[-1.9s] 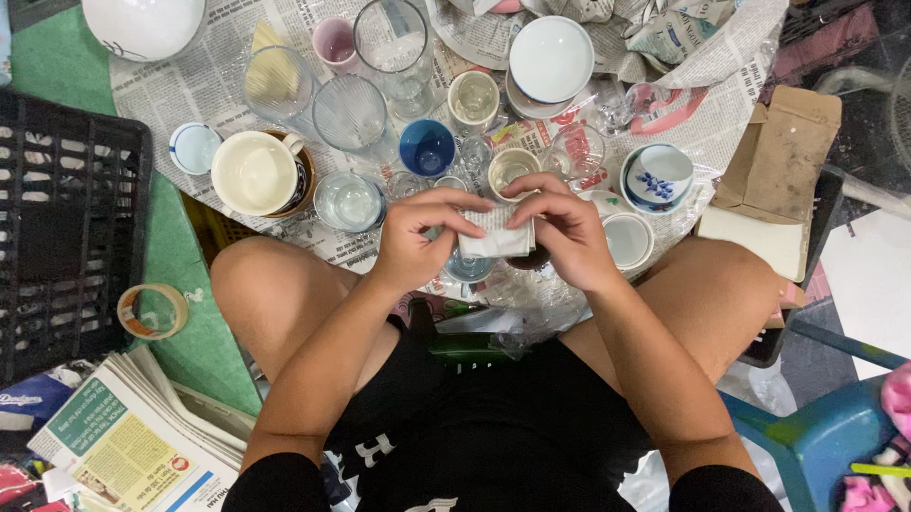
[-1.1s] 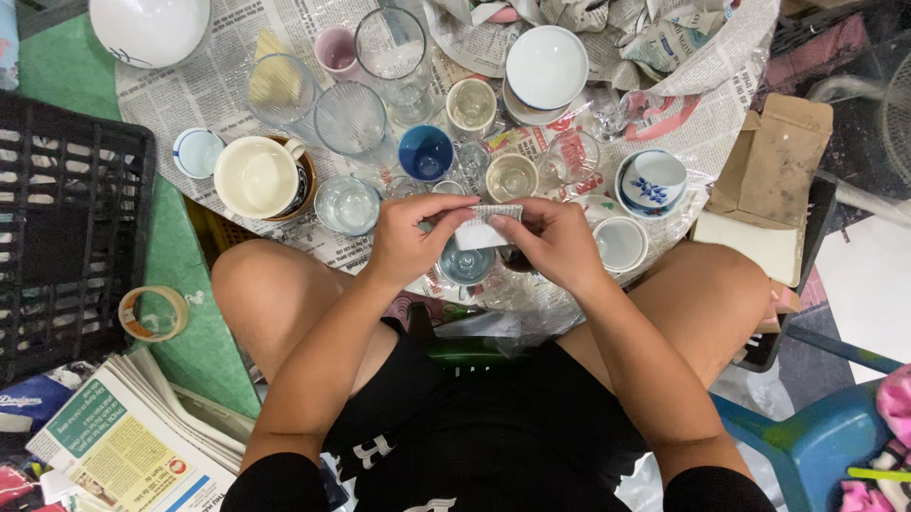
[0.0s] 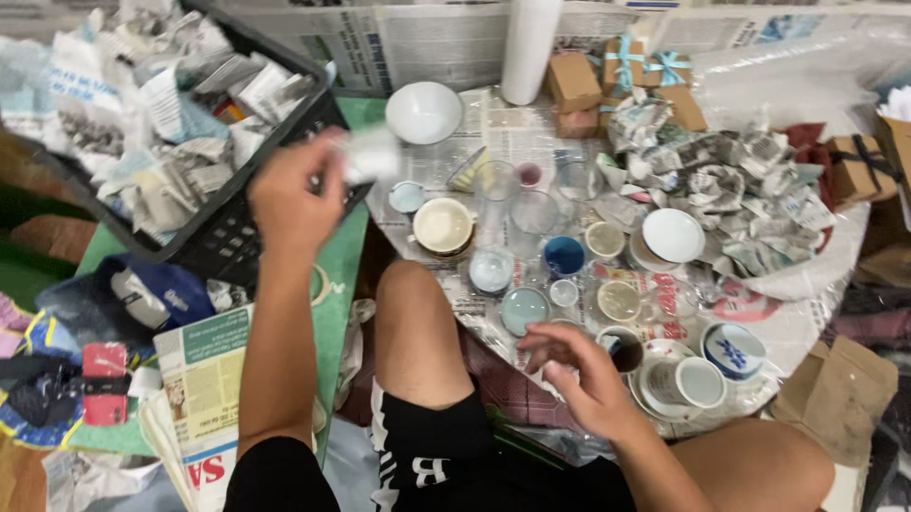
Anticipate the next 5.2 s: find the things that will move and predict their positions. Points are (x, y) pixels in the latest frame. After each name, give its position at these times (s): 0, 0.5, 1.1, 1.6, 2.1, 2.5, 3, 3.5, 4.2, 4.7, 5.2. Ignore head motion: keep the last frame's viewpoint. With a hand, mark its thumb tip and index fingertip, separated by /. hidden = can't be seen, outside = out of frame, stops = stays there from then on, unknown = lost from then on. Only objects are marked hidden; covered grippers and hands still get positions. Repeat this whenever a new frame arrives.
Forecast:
small folded white newspaper piece: (367, 154) (275, 137) (263, 123) hidden hidden hidden hidden hidden hidden hidden hidden
newspaper sheet with blue panel and red headlines: (641, 118) (641, 118) (641, 118) (641, 118) (641, 118) (641, 118) (657, 105) (606, 253) (605, 296) (582, 295) (586, 299)
left hand: (336, 159)/(336, 142) (272, 149)/(278, 146) (308, 130)/(280, 132) (598, 282)/(606, 271) (609, 308)/(619, 276) (616, 324)/(634, 296) (609, 309)/(627, 284) (552, 275)/(575, 246) (573, 299)/(589, 276) (534, 270)/(580, 299) (550, 267)/(592, 297)
right hand: (546, 366)/(534, 329) (463, 393)/(449, 365) (459, 399)/(448, 373) (554, 365)/(548, 341) (680, 237)/(677, 221) (648, 159)/(653, 130) (674, 129)/(662, 120) (628, 298)/(616, 282) (603, 341)/(622, 317) (614, 328)/(624, 299) (606, 336)/(613, 322)

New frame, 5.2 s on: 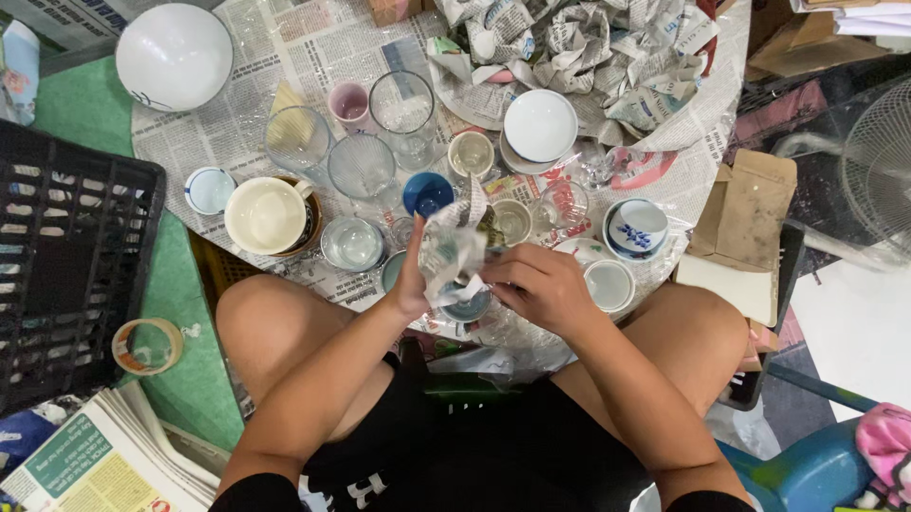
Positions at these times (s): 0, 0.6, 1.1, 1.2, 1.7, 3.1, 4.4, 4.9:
newspaper sheet with blue panel and red headlines: (455, 252) (448, 245) (465, 244) (466, 240) (464, 245) (479, 289) (466, 270) (476, 245)
white cup with turquoise inner bottom: hidden hidden hidden hidden hidden (455, 59) (390, 67) (399, 70)
left hand: (415, 216)/(472, 230) (399, 212)/(460, 208) (411, 225)/(460, 215) (414, 227)/(460, 214) (417, 229)/(458, 218) (435, 234)/(473, 237) (406, 230)/(432, 225) (400, 209)/(448, 206)
right hand: (490, 285)/(489, 273) (486, 278)/(493, 260) (490, 291)/(500, 277) (492, 282)/(499, 262) (507, 284)/(505, 275) (475, 69)/(483, 63) (425, 61)/(410, 62) (486, 262)/(489, 172)

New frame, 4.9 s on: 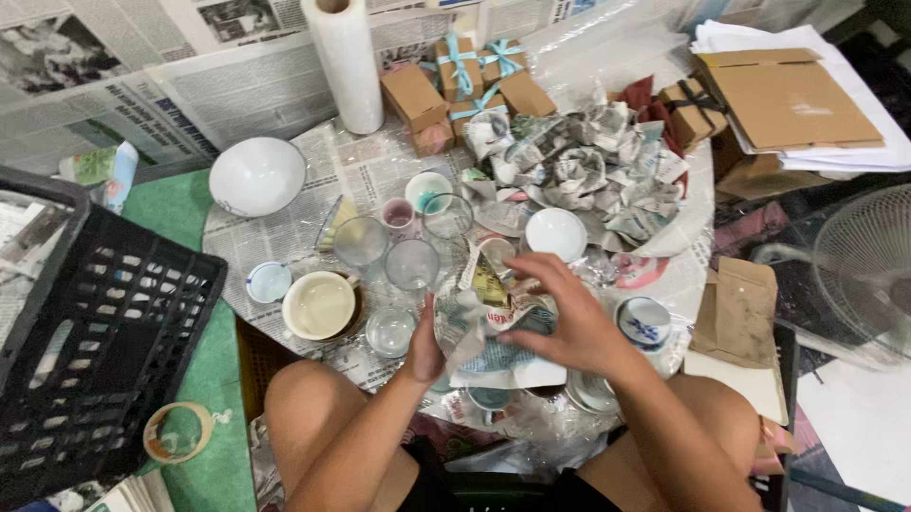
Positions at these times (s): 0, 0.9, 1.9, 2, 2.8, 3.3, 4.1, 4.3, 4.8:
newspaper sheet with blue panel and red headlines: (494, 330) (555, 311) (538, 320) (544, 333) (524, 333) (507, 336) (495, 326) (490, 328) (525, 336)
left hand: (427, 297)/(469, 295) (532, 371)/(515, 314) (493, 335)/(504, 315) (507, 361)/(524, 341) (487, 295)/(476, 290) (452, 285)/(445, 295) (434, 275)/(421, 296) (429, 271)/(427, 266) (441, 295)/(453, 280)
right hand: (509, 340)/(510, 266) (591, 296)/(585, 288) (565, 335)/(592, 258) (545, 361)/(563, 274) (576, 298)/(569, 291) (573, 307)/(592, 304) (544, 332)/(542, 314) (559, 319)/(553, 305) (577, 303)/(581, 282)

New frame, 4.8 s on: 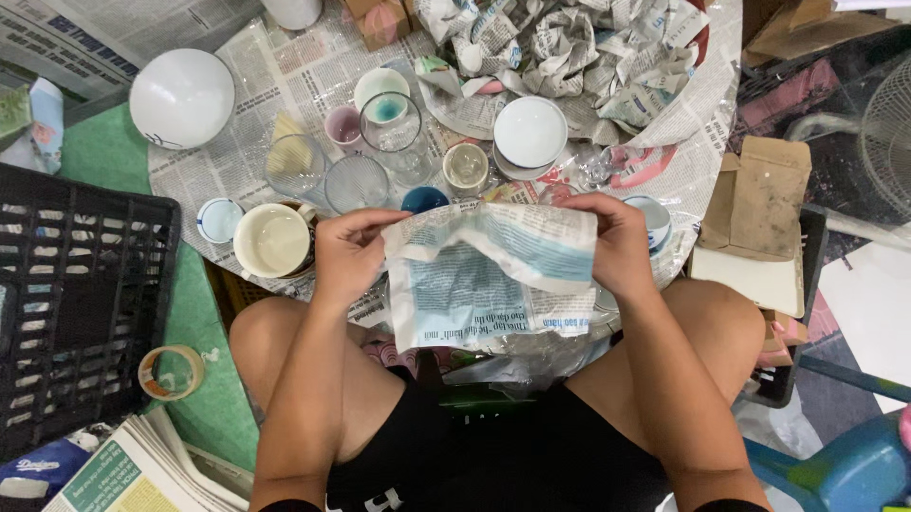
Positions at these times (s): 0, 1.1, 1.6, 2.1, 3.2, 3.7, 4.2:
newspaper sheet with blue panel and red headlines: (491, 273) (481, 288) (479, 281) (501, 276) (504, 223) (494, 240) (494, 275)
left hand: (392, 233)/(403, 215) (463, 282)/(457, 252) (446, 257)/(434, 248) (428, 260)/(413, 252) (453, 247)/(447, 242) (443, 245)/(441, 237) (423, 247)/(434, 255)
right hand: (553, 231)/(557, 206) (528, 285)/(552, 259) (537, 246)/(541, 241) (572, 216)/(577, 214) (520, 245)/(521, 221) (530, 237)/(529, 232) (553, 250)/(541, 253)

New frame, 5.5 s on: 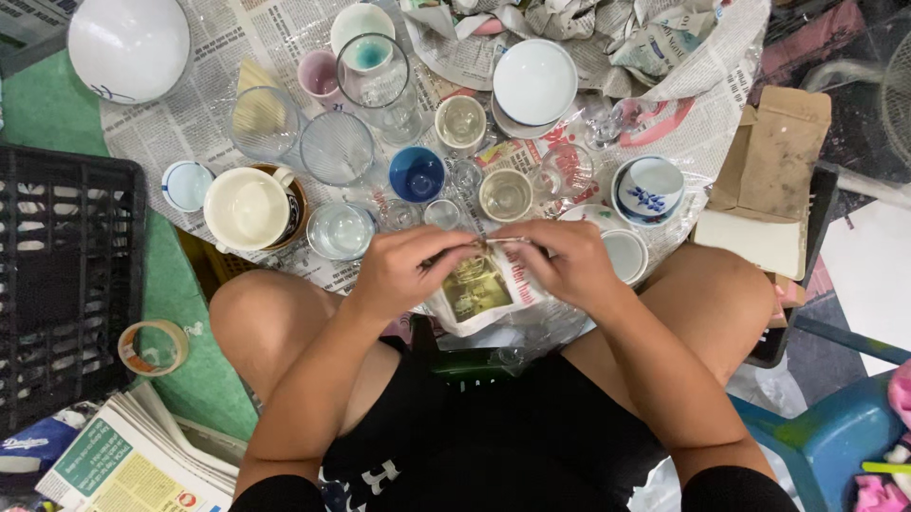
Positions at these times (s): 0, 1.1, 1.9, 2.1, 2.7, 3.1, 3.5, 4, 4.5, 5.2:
newspaper sheet with blue panel and red headlines: (480, 282) (490, 233) (483, 252) (483, 250) (477, 250) (483, 248) (496, 251) (488, 239) (483, 233) (483, 251)
left hand: (469, 250)/(467, 235) (460, 234)/(448, 230) (424, 233)/(440, 245) (428, 241)/(445, 243) (460, 247)/(460, 225) (448, 235)/(451, 222) (455, 259)/(454, 249) (475, 249)/(474, 242) (468, 238)/(468, 219) (450, 244)/(473, 229)
right hand: (507, 245)/(499, 231) (518, 238)/(517, 215) (549, 259)/(514, 247) (510, 243)/(507, 219) (505, 247)/(502, 230) (518, 232)/(510, 219) (528, 233)/(519, 218) (504, 233)/(511, 198) (501, 241)/(497, 226) (495, 249)/(497, 226)

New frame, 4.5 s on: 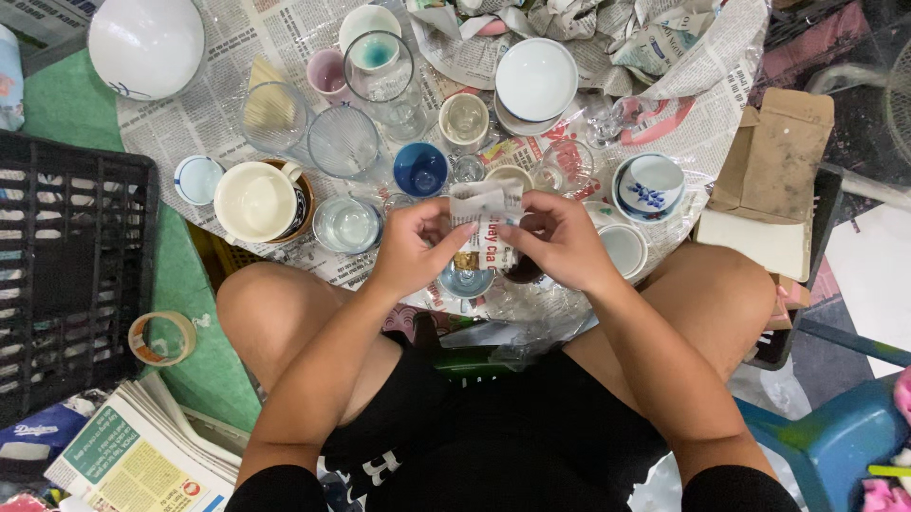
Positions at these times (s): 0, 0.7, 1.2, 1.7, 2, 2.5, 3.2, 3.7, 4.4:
newspaper sheet with blue panel and red headlines: (485, 225) (485, 242) (479, 233) (484, 227) (483, 228) (476, 223) (74, 332) hidden hidden
left hand: (470, 229)/(470, 211) (452, 234)/(474, 219) (461, 217)/(466, 195) (461, 230)/(477, 211) (441, 240)/(478, 237) (456, 230)/(465, 212) (90, 327)/(66, 315) outside (28, 253)/outside
right hand: (503, 233)/(500, 217) (497, 240)/(499, 217) (496, 237)/(493, 223) (509, 226)/(500, 205) (513, 250)/(496, 211) (493, 229)/(484, 215) (404, 319)/(372, 287) (332, 379)/(297, 347) (355, 357)/(333, 336)

